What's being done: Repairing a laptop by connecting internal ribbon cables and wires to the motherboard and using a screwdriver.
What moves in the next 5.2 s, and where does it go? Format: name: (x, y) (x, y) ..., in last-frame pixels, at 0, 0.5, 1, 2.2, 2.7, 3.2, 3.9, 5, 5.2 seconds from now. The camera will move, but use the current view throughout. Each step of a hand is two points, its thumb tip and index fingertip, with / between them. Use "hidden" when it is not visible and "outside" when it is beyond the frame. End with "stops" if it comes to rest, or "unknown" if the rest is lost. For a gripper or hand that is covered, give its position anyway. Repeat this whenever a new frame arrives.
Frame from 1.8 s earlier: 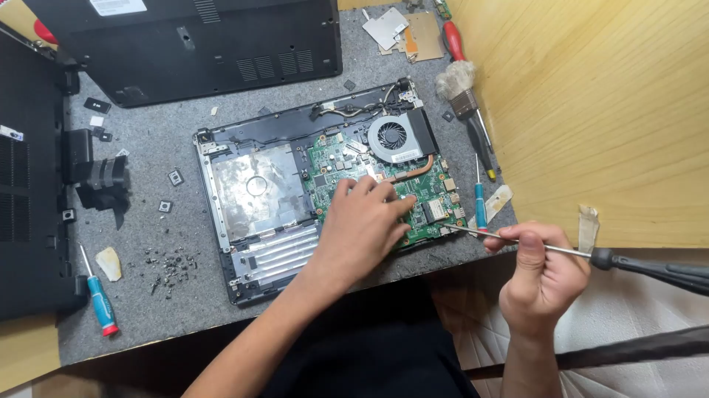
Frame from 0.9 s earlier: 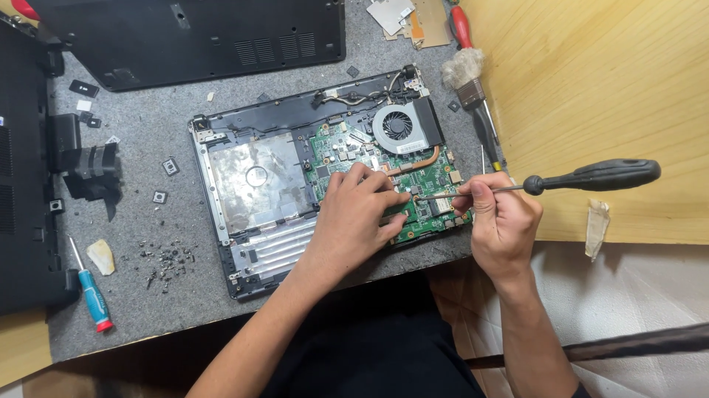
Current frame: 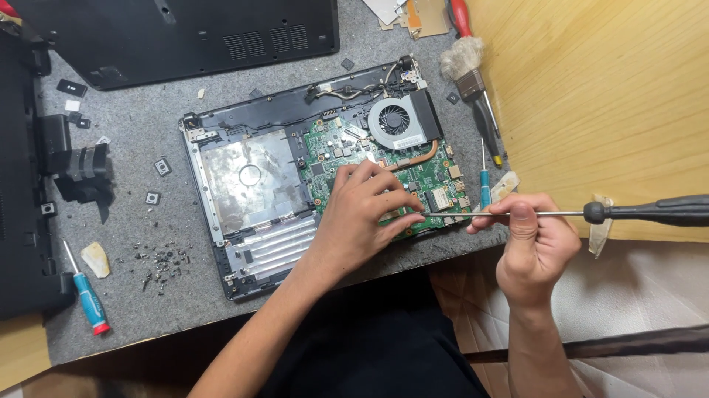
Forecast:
long black-handled screwdriver: (589, 213) (564, 242) (529, 246) (530, 246) (531, 182) (463, 103) (438, 88) (401, 33) (404, 42)
tiny screw: (424, 213) (349, 199) (335, 164) hidden hidden hidden (368, 127) (365, 125) (365, 118)
left hand: (420, 217)/(416, 209) (347, 200)/(349, 202) (336, 164)/(331, 172) (362, 130)/(356, 134) (363, 132)/(359, 132) (364, 128)/(362, 130) (364, 128)/(363, 124) (361, 123)/(362, 121) (361, 115)/(363, 110)
right hand: (521, 200)/(493, 215) (505, 221)/(481, 233) (497, 205)/(476, 199) (496, 208)/(482, 197) (477, 141)/(457, 140) (412, 95)/(397, 116) (391, 89)/(386, 110) (368, 60)/(374, 87) (371, 72)/(376, 90)

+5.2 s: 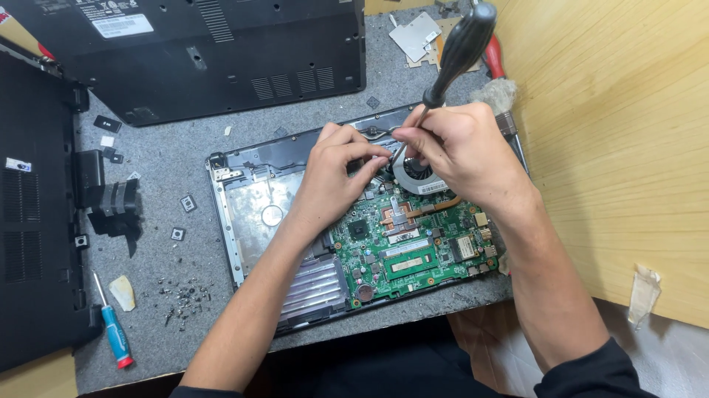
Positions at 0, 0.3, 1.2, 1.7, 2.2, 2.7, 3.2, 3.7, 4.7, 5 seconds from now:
long black-handled screwdriver: (435, 96) (419, 113) (446, 102) (438, 103) (412, 105) (429, 105) (446, 73) (537, 87) (509, 106) (505, 106)
left hand: (387, 161)/(389, 156) (400, 159)/(399, 156) (392, 153)/(401, 152) (400, 160)/(411, 160) (397, 152)/(393, 156) (392, 162)/(400, 155) (369, 143)/(378, 114) (390, 170)/(391, 154) (411, 205)/(421, 132) (407, 201)/(417, 139)
right hand: (400, 125)/(404, 142) (383, 139)/(396, 143) (392, 150)/(390, 142) (395, 151)/(389, 147) (375, 156)/(381, 146) (394, 153)/(382, 149) (398, 133)/(398, 126) (459, 67)/(452, 61) (467, 55)/(448, 55) (463, 58)/(446, 57)

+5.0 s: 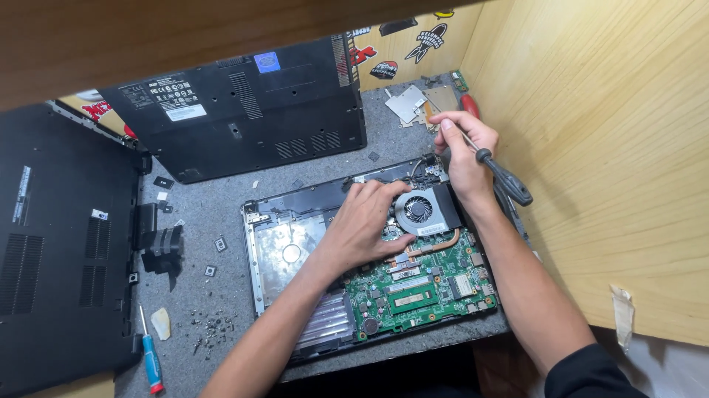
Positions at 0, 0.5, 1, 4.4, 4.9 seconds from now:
long black-handled screwdriver: (483, 155) (487, 152) (483, 154) hidden (438, 170)
left hand: (408, 237)/(411, 184) (409, 237)/(407, 186) (415, 242)/(420, 192) (147, 373)/(144, 364) (160, 355)/(156, 361)

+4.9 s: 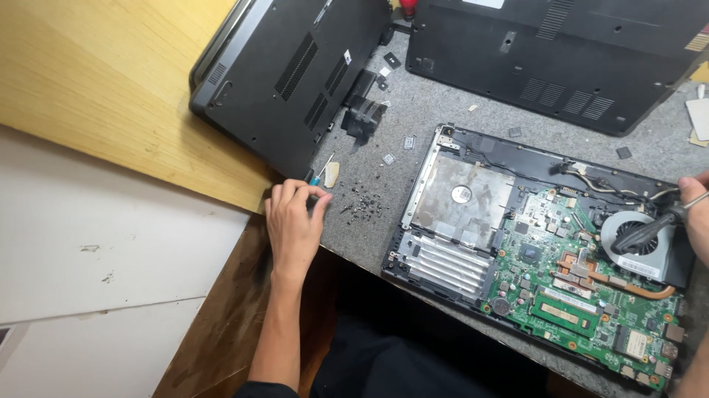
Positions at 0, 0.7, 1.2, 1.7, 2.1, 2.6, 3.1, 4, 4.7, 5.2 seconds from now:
long black-handled screwdriver: (676, 213) outside outside outside outside outside outside outside stops
left hand: (328, 196)/(322, 198) (410, 213)/(398, 198) (416, 219)/(390, 223) (388, 207)/(373, 210) (337, 229)/(341, 221) (348, 216)/(351, 211) (351, 213)/(350, 215) (441, 136)/(439, 141) (433, 139)/(438, 140) (442, 139)/(440, 139)
right hand: (686, 177)/(689, 188) (685, 180)/(642, 177) (664, 178)/(623, 186) (658, 175)/(620, 183) (667, 176)/(621, 186) (668, 177)/(626, 190) (666, 176)/(630, 189) (669, 174)/(630, 188) stops

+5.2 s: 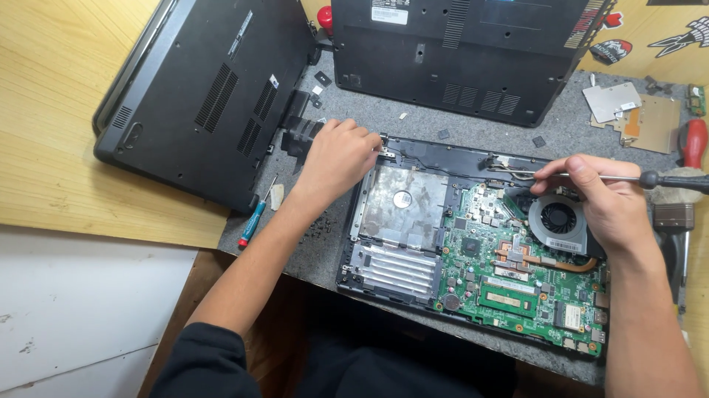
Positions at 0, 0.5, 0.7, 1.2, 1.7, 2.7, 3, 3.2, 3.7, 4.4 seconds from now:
long black-handled screwdriver: (648, 179) (644, 180) (638, 180) (635, 180) (637, 180) (649, 179) (636, 177) (628, 175) (578, 175) (605, 187)
left hand: (374, 151)/(373, 150) (367, 146)/(362, 149) (376, 149)/(365, 151) (367, 145)/(365, 143) (330, 165)/(330, 161) (371, 138)/(368, 150) (377, 153)/(371, 145) (355, 155)/(353, 151) (280, 232)/(281, 234) (304, 221)/(301, 219)
right hand: (567, 160)/(541, 176) (570, 158)/(547, 174) (571, 157)/(547, 173) (570, 158)/(547, 171) (568, 159)/(546, 173) (575, 155)/(551, 171) (578, 156)/(553, 170) (583, 156)/(557, 170) (582, 160)/(556, 176) (568, 171)/(545, 184)

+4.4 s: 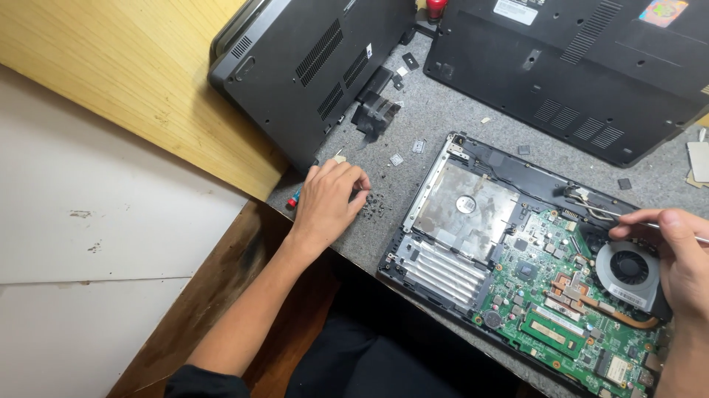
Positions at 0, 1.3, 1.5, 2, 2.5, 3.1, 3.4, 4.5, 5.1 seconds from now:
long black-handled screwdriver: (700, 239) (708, 240) (708, 240) outside outside stops
left hand: (366, 193)/(365, 190) (367, 187)/(369, 186) (369, 189)/(371, 185) (374, 184)/(374, 184) (401, 171)/(398, 175) (446, 138)/(443, 148) (446, 140)/(443, 147) (448, 151)/(448, 138) (451, 141)/(447, 135)

